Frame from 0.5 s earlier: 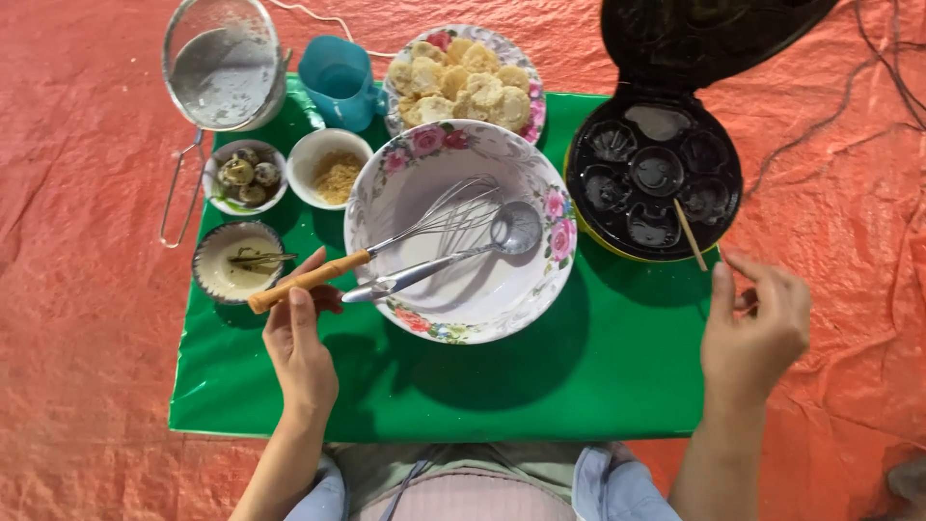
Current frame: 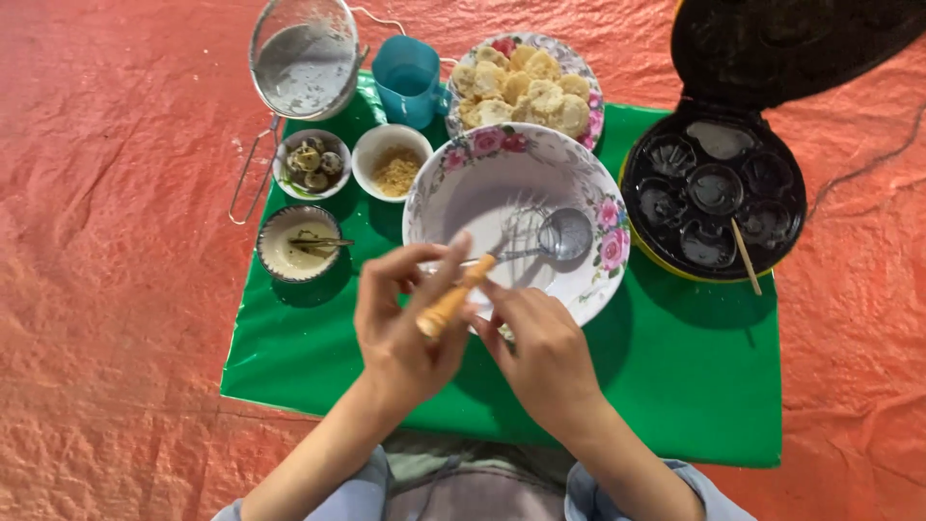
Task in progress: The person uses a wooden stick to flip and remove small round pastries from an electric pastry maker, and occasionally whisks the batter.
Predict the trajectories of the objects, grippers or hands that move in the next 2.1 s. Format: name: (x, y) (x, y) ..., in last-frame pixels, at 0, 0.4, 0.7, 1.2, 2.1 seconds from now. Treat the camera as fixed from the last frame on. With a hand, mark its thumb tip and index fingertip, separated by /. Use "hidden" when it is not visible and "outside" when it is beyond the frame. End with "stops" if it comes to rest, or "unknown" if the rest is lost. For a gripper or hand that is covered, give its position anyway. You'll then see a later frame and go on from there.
wire whisk with wooden handle: (492, 258) (452, 211) (409, 201) (385, 204) (379, 229)
metal ladle: (508, 256) (506, 260) (611, 273) (537, 246) (585, 286)
left hand: (470, 300)/(455, 238) (406, 199)/(438, 210) (326, 206)/(378, 201) (288, 233)/(343, 227) (286, 274)/(331, 259)
right hand: (479, 312)/(485, 283) (463, 286)/(460, 273) (628, 289)/(620, 285) (568, 251)/(555, 260) (650, 272)/(623, 280)

